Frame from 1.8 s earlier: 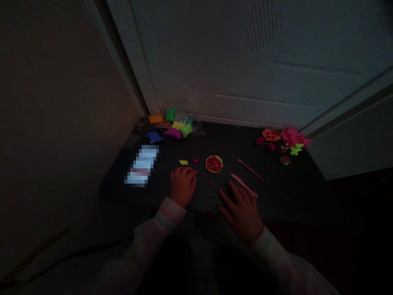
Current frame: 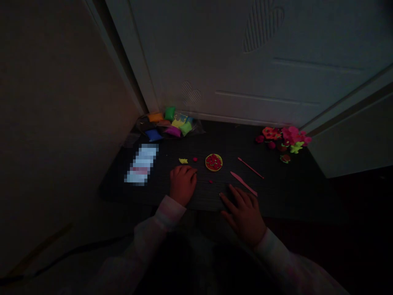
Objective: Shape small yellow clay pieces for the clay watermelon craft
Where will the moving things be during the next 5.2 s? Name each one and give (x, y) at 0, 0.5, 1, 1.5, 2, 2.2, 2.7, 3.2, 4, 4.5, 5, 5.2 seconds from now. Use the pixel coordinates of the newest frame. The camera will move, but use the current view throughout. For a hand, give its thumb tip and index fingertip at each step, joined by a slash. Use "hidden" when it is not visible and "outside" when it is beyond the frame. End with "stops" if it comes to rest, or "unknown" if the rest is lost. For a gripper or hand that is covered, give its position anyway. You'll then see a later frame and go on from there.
tiny green clay strip: hidden hidden (221, 193) (216, 189) (215, 190) (214, 191) (205, 183) (213, 182) (216, 184) (217, 184) (216, 186) (216, 188)
tiny red clay piece: (211, 181) (211, 181) (211, 181) (211, 181) (211, 181) (211, 181) (211, 182) (220, 190) stops
left hand: (195, 175)/(198, 171) (196, 175)/(198, 171) (198, 177)/(200, 172) (216, 193)/(218, 189) (214, 193)/(217, 192) (214, 194)/(216, 192) (205, 186)/(205, 184) (213, 185)/(212, 184) (216, 188)/(217, 185) (215, 189)/(219, 186) (216, 190)/(217, 188) (216, 191)/(217, 189)
right hand: (224, 210)/(220, 196) (224, 194)/(218, 192) (223, 191)/(219, 192) (220, 189)/(216, 189) (218, 192)/(214, 191) (217, 192)/(214, 192) (211, 183)/(210, 183) (219, 193)/(218, 189) (221, 195)/(219, 190) (221, 194)/(220, 189) (221, 195)/(219, 192) (220, 198)/(218, 194)

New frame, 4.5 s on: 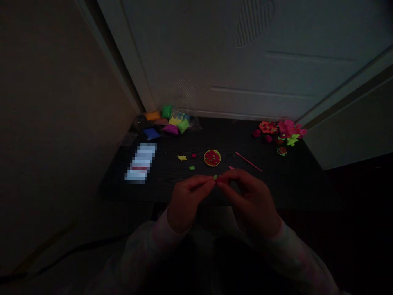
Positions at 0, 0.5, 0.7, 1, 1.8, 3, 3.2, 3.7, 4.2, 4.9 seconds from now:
tiny green clay strip: (215, 177) (214, 179) (214, 180) (215, 181) (217, 182) (212, 170) (212, 169) (212, 170) (212, 170) hidden
tiny red clay piece: (217, 181) (216, 182) (216, 183) (217, 185) (218, 186) (212, 169) (211, 168) (211, 169) hidden hidden
left hand: (213, 182)/(217, 179) (214, 183)/(215, 181) (214, 184)/(215, 182) (215, 185)/(215, 183) (214, 187)/(216, 183) (211, 175)/(213, 173) (211, 174)/(213, 172) (212, 174)/(213, 173) (211, 174)/(212, 173) (206, 173)/(209, 173)
right hand: (219, 186)/(218, 182) (219, 187)/(216, 184) (218, 190)/(216, 186) (220, 192)/(218, 187) (220, 191)/(219, 187) (215, 175)/(212, 172) (214, 173)/(211, 171) (216, 176)/(212, 167) (216, 176)/(210, 170) (212, 162)/(210, 159)

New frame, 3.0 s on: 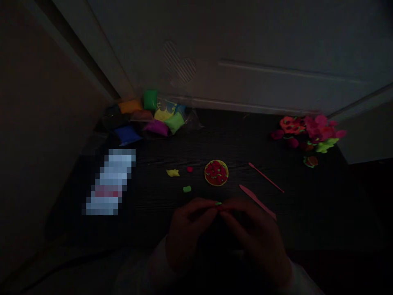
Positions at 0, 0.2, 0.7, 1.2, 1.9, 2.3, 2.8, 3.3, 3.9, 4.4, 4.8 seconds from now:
tiny green clay strip: (218, 203) (217, 201) (218, 203) (217, 202) hidden hidden (210, 198) (208, 197) (210, 179) (213, 181) hidden
left hand: (216, 210)/(219, 207) (216, 207)/(219, 204) (217, 209)/(219, 207) (216, 209)/(217, 206) (207, 203)/(213, 202) (206, 202)/(212, 202) (210, 202)/(212, 212) (208, 201)/(211, 202) stops
right hand: (223, 215)/(218, 211) (221, 211)/(217, 208) (225, 217)/(220, 204) (225, 215)/(215, 206) (216, 182)/(213, 177) (217, 184)/(212, 179) (218, 205)/(209, 202) (212, 207)/(209, 200) (216, 182)/(213, 179) stops

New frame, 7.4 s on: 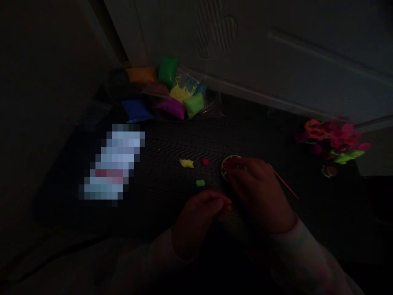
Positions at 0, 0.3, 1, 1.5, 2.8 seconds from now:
yellow clay lump: (187, 163) (187, 163) (187, 163) (186, 163) (228, 237)
left hand: (227, 200)/(228, 203) (227, 200)/(229, 203) (205, 187)/(208, 178) (189, 167)/(188, 156) (236, 243)/(232, 244)
right hand: (231, 177)/(226, 173) (229, 177)/(225, 172) (233, 188)/(260, 160) (233, 183)/(254, 150) (240, 245)/(237, 241)

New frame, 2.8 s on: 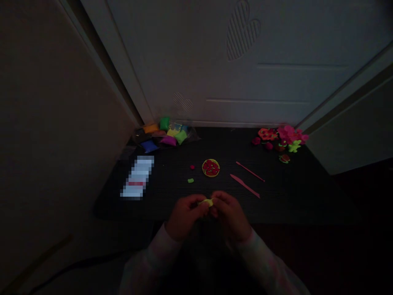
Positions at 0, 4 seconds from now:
yellow clay lump: (208, 202) (168, 179)
left hand: (211, 203)/(211, 208) (208, 161)/(219, 149)

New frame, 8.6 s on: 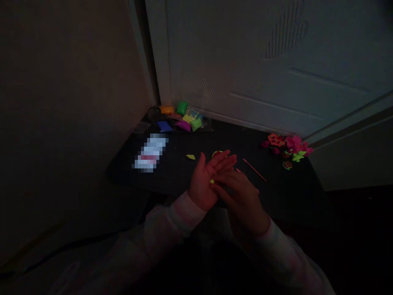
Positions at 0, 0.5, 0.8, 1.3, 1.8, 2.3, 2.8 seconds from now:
tiny yellow clay piece: (212, 181) (217, 185) (217, 186) (227, 183) (233, 189) (238, 185) (230, 182)
left hand: (203, 152)/(229, 152) (200, 159)/(204, 159) (200, 162)/(204, 161) (224, 181)/(230, 182) (231, 189)/(237, 190) (232, 188)/(240, 181) (228, 184)/(235, 179)
right hand: (212, 186)/(211, 181) (215, 187)/(219, 188) (217, 189)/(217, 185) (226, 189)/(225, 183) (237, 196)/(230, 187) (237, 189)/(233, 185) (234, 190)/(231, 180)

